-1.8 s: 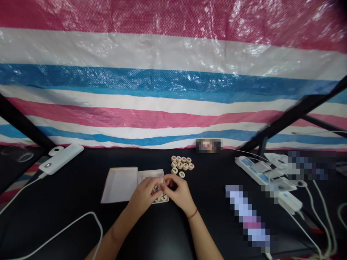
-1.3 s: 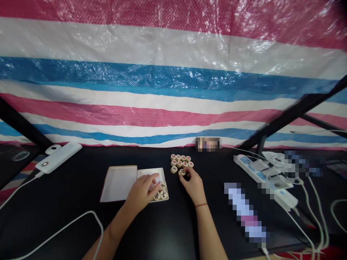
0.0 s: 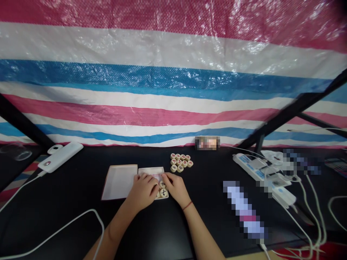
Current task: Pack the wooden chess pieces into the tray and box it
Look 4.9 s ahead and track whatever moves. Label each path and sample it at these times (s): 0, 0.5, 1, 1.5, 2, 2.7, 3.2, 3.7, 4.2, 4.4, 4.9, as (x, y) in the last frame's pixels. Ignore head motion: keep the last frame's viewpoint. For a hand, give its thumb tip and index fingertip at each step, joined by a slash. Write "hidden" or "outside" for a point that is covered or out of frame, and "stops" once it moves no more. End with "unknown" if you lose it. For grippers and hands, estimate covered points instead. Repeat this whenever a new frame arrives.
round wooden chess piece: hidden hidden (169, 173) (187, 171) (187, 171) hidden hidden hidden hidden hidden hidden
round wooden chess piece: hidden (155, 184) (150, 174) (152, 173) (164, 178) (187, 169) stops
round wooden chess piece: hidden hidden hidden hidden hidden hidden hidden (162, 189) (163, 186) (163, 186) (193, 171)
left hand: (157, 185)/(158, 187) (156, 184)/(160, 184) (155, 175)/(155, 171) (155, 176)/(154, 167) (160, 183)/(164, 173) (147, 174)/(151, 171) (148, 184)/(150, 186) (151, 190)/(150, 193) (153, 183)/(155, 185) (154, 182)/(158, 183) (161, 181)/(160, 187)
right hand: (163, 174)/(160, 179) (166, 173)/(162, 175) (169, 175)/(169, 169) (187, 170)/(188, 171) (167, 178)/(167, 175) (186, 172)/(188, 169) (162, 181)/(158, 180) (160, 191)/(157, 183) (162, 187)/(160, 185) (162, 184)/(161, 184) (196, 168)/(196, 173)

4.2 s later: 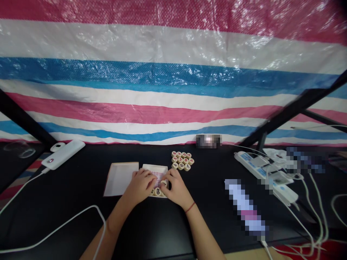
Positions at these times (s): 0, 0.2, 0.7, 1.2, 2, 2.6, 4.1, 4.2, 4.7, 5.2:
round wooden chess piece: (164, 183) (164, 183) (194, 169) (194, 169) hidden hidden hidden hidden hidden hidden
round wooden chess piece: hidden hidden hidden hidden hidden hidden (162, 188) (163, 188) (179, 176) (179, 174)
round wooden chess piece: hidden hidden hidden hidden hidden hidden (151, 186) (155, 185) (151, 182) (166, 187)
left hand: (154, 180)/(156, 183) (155, 180)/(159, 181) (162, 178)/(161, 184) (155, 179)/(157, 181) (157, 178)/(156, 185) (152, 189)/(153, 177) (154, 188)/(152, 184) (159, 188)/(157, 185) (155, 183)/(155, 176) (164, 190)/(166, 185)
right hand: (162, 184)/(161, 183) (163, 181)/(162, 181) (197, 166)/(197, 170) (165, 182)/(162, 185) (197, 170)/(195, 171) (192, 172)/(193, 166) (160, 189)/(155, 178) (159, 190)/(154, 181) (180, 177)/(178, 170) (165, 188)/(165, 185)

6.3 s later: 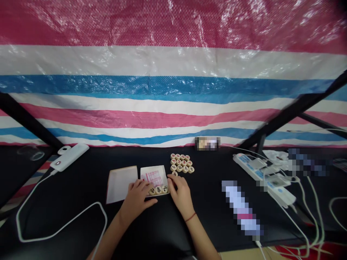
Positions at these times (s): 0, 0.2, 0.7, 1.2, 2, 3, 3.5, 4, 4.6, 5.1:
round wooden chess piece: hidden hidden hidden (166, 188) (182, 180) hidden hidden hidden hidden hidden
round wooden chess piece: hidden hidden hidden (155, 186) (164, 193) (182, 178) stops
round wooden chess piece: hidden hidden hidden hidden hidden hidden hidden hidden (157, 193) (156, 184)
left hand: (154, 197)/(154, 187) (155, 196)/(155, 191) (154, 197)/(154, 194) (159, 188)/(158, 185) (163, 195)/(166, 193) (155, 191)/(158, 193) (155, 191)/(158, 193) (162, 196)/(162, 190) (158, 195)/(162, 192) (160, 185)/(160, 180)
right hand: (170, 180)/(167, 178) (164, 182)/(162, 180) (165, 183)/(163, 181) (166, 188)/(164, 182) (163, 195)/(163, 192) (182, 181)/(181, 176) (180, 180)/(180, 176) (165, 186)/(162, 182) (171, 186)/(166, 182) (176, 187)/(175, 181)

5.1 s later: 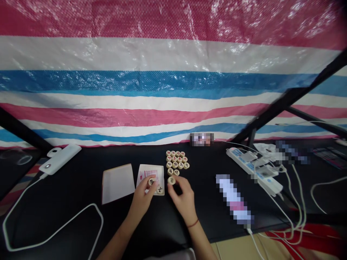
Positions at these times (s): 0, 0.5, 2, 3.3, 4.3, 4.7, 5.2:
folded red-printed chessboard sheet: (150, 177) (150, 177) (150, 177) (150, 177) (150, 177) (150, 177) (142, 185)
round wooden chess piece: (172, 181) (183, 176) hidden hidden hidden hidden hidden
round wooden chess piece: (152, 181) (157, 188) (182, 172) stops
round wooden chess piece: hidden hidden (160, 190) (188, 173) (188, 173) hidden hidden
round wooden chess piece: hidden hidden hidden (161, 192) (192, 174) (189, 172) (189, 172)
left hand: (156, 182)/(156, 178) (158, 191)/(159, 178) (150, 185)/(153, 184) (164, 195)/(162, 191) (157, 199)/(160, 192) (156, 198)/(157, 190) (145, 187)/(146, 179)
right hand: (172, 183)/(171, 178) (177, 180)/(179, 174) (160, 192)/(158, 188) (181, 180)/(179, 179) (190, 175)/(192, 171) (188, 175)/(188, 171) (149, 182)/(147, 179)

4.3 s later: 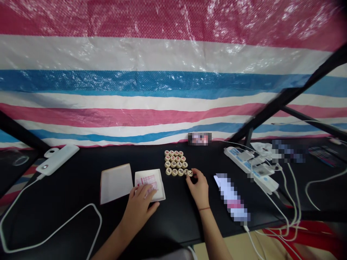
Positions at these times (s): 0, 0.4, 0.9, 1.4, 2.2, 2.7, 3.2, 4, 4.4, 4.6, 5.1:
shallow white tray: (150, 185) (149, 184) (146, 185) (149, 185) (149, 173) (151, 167) stops
white box lid: (117, 183) (117, 183) (117, 183) (117, 183) (120, 176) (124, 172) stops
folded red-printed chessboard sheet: (149, 183) (149, 183) (141, 184) (175, 190) (180, 190) stops
left hand: (155, 199)/(158, 192) (155, 197)/(156, 189) (143, 186)/(145, 179) (140, 200)/(138, 187) (141, 188)/(139, 184) (146, 181)/(143, 176) (145, 181)/(142, 174) (144, 190)/(143, 197) stops
right hand: (188, 174)/(190, 170) (186, 174)/(186, 170) (148, 181)/(146, 179) (177, 185)/(176, 181) (179, 193)/(178, 188) (179, 193)/(178, 188) (179, 193)/(177, 188) (150, 188)/(149, 191) (150, 186)/(150, 190) stops

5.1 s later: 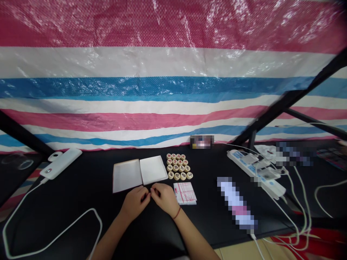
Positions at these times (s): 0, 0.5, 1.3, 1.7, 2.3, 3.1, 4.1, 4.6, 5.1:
shallow white tray: (153, 170) (153, 170) (156, 183) (154, 191) (154, 191) (156, 193) stops
white box lid: (127, 176) (127, 176) (127, 176) (127, 176) (127, 176) (124, 176) (116, 176) stops
folded red-printed chessboard sheet: (185, 193) (185, 193) (184, 202) (171, 198) (155, 192) stops
round wooden chess piece: (169, 155) (169, 155) (169, 155) (169, 155) (169, 155) (166, 152) (153, 156) (146, 183) hidden
left hand: (148, 193)/(146, 201) (148, 194)/(146, 201) (150, 198)/(153, 197) (145, 208)/(148, 207) (145, 211)/(150, 212) (129, 192)/(134, 184) (130, 188)/(130, 178) (143, 185)/(143, 185) (151, 185)/(152, 182)
right hand: (153, 190)/(152, 195) (168, 194)/(164, 196) (188, 196)/(185, 195) (174, 196)/(172, 191) (154, 200)/(152, 194) (165, 157)/(164, 155) (155, 159)/(152, 158) (158, 163)/(155, 162) (169, 152)/(168, 153)

